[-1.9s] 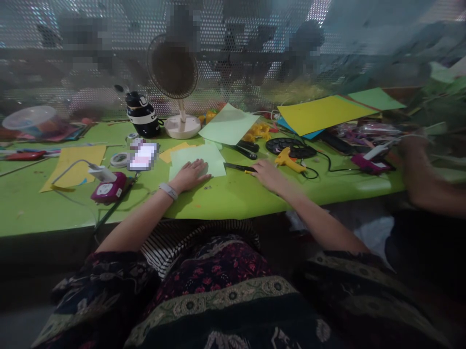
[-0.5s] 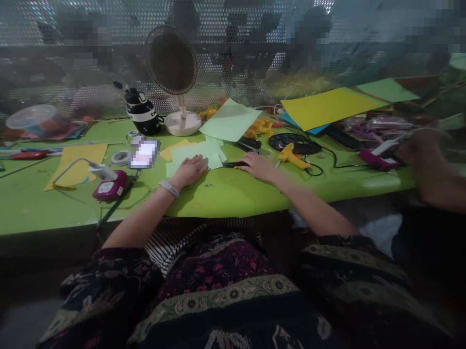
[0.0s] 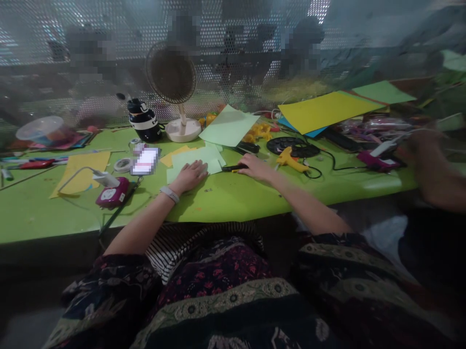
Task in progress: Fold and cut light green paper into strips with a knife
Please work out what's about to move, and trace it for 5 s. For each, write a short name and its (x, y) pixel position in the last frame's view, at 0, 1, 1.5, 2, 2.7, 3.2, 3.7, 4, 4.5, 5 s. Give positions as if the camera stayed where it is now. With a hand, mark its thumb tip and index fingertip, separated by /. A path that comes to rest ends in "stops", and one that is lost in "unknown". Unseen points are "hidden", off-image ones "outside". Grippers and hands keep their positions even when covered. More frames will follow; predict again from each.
yellow and black utility knife: (239, 169) (236, 173) (234, 173) (231, 174) (221, 175) (219, 177) (216, 176) (214, 178) (211, 178) (198, 179)
light green paper piece: (195, 163) (194, 162) (193, 166) (193, 166) (192, 165) (190, 166) (186, 167) stops
left hand: (205, 173)/(207, 164) (206, 173)/(207, 164) (190, 171)/(197, 164) (188, 174)/(196, 168) (189, 174)/(198, 168) (190, 174)/(198, 168) (178, 174)/(178, 172) stops
right hand: (238, 171)/(236, 169) (235, 176)/(234, 174) (233, 176)/(232, 174) (230, 176)/(228, 174) (222, 178)/(220, 176) (218, 179)/(217, 177) (217, 179)/(216, 177) (213, 180)/(213, 178) (210, 182)/(209, 179) (201, 183)/(202, 181)

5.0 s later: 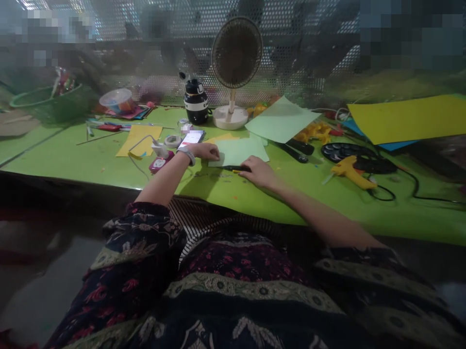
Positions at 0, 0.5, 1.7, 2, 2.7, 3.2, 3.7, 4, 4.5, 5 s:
yellow and black utility knife: (240, 170) (232, 170) hidden hidden (317, 174) stops
light green paper piece: (235, 152) (235, 153) (247, 136) (247, 136) (247, 136) (247, 136) (251, 133) (243, 137) (236, 148) (237, 140)
light green paper strip: hidden hidden (246, 154) (242, 154) (241, 134) (269, 117) (259, 126) stops
large light green paper sheet: (282, 121) (282, 121) (282, 121) (282, 121) (285, 117) (296, 106) (286, 120) stops
left hand: (218, 161)/(219, 159) (218, 161)/(219, 160) (222, 165)/(220, 162) (224, 154)/(224, 145) (228, 140)/(224, 139) (266, 128)/(257, 128) (242, 129)/(239, 128) (222, 143)/(216, 142) (222, 152)/(217, 150) (216, 149)/(214, 149)
right hand: (239, 174)/(240, 172) (230, 175)/(231, 174) (257, 153)/(259, 135) (250, 158)/(252, 163) (270, 150)/(272, 148) (287, 128)/(290, 125) (255, 165)/(248, 164) (252, 156)/(248, 160) (240, 178)/(235, 167) (261, 167)/(246, 152)

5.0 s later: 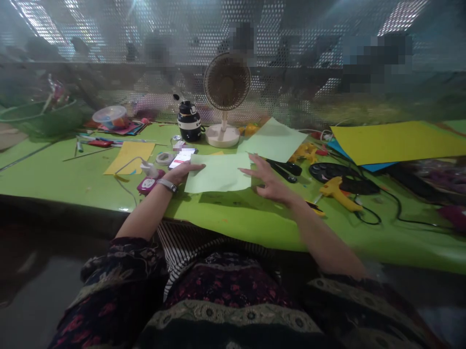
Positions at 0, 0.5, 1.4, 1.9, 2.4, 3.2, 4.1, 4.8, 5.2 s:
light green paper piece: (219, 174) (224, 172) (219, 164) (215, 165) (230, 165) (241, 165) (222, 165) (237, 166) (243, 166)
left hand: (206, 168)/(205, 167) (209, 174)/(209, 172) (210, 166)/(206, 160) (209, 163)/(204, 159) (211, 165)/(206, 160) (212, 165)/(205, 163) (207, 158)/(206, 162) stops
right hand: (251, 186)/(235, 172) (248, 169)/(248, 172) (250, 166)/(256, 171) (251, 166)/(257, 171) (253, 163)/(262, 162) (258, 159)/(259, 165) stops

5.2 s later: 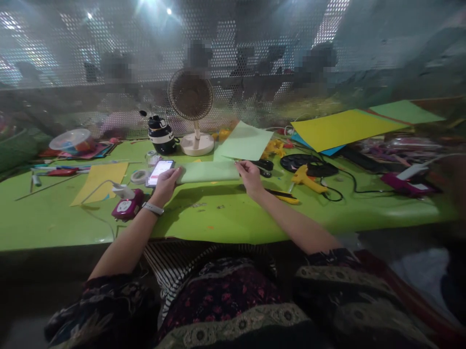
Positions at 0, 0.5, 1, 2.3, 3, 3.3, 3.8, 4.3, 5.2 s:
light green paper piece: (209, 172) (207, 174) (202, 192) (207, 190) (209, 190) (203, 191) (207, 190) (203, 191) (203, 191)
left hand: (183, 168)/(181, 174) (184, 171)/(180, 176) (180, 196)/(168, 198) unknown
right hand: (233, 161)/(236, 167) (229, 164)/(234, 171) (224, 185)/(228, 188) (227, 184)/(217, 188) (213, 184)/(216, 187) (206, 184)/(212, 180) (221, 186)/(219, 180) (230, 186)/(224, 180) (229, 186)/(226, 182)

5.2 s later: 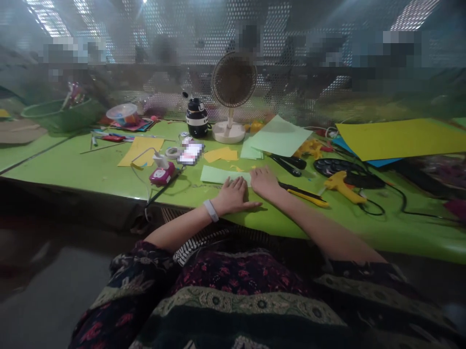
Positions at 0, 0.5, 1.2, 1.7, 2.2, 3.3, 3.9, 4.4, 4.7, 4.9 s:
light green paper piece: (227, 176) (226, 177) (227, 175) (230, 174) (231, 177) (227, 173) (237, 174) (232, 174) (227, 174) (227, 173)
left hand: (260, 203)/(246, 181) (212, 195)/(208, 175) (245, 202)/(239, 179) (215, 199)/(212, 179) (226, 175)/(216, 178) (228, 185)/(221, 180) (231, 185)/(222, 181) (220, 185)/(210, 179) (200, 183)/(191, 178) unknown
right hand: (254, 177)/(251, 174) (256, 177)/(250, 175) (235, 174)/(230, 165) (263, 182)/(249, 167) (237, 182)/(242, 186) (226, 187)/(236, 182) (243, 188)/(256, 183) (247, 188)/(256, 181) stops

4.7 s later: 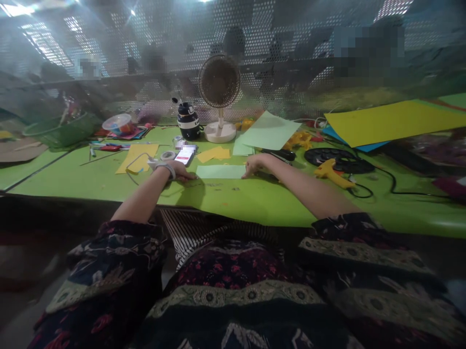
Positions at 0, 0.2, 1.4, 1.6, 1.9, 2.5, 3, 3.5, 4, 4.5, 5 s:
yellow and black utility knife: hidden hidden (281, 179) (274, 174) (267, 170) (272, 174) (271, 174) (269, 174) (263, 170) (264, 173) (259, 174)
right hand: (242, 180)/(250, 176) (242, 181)/(250, 176) (288, 187)/(283, 181) (277, 182)/(274, 178) (267, 177)/(264, 171) (271, 181)/(266, 175) (270, 180)/(266, 174) (268, 181)/(263, 174) (262, 175)/(257, 170) (261, 177)/(256, 171) (257, 178)/(253, 173)

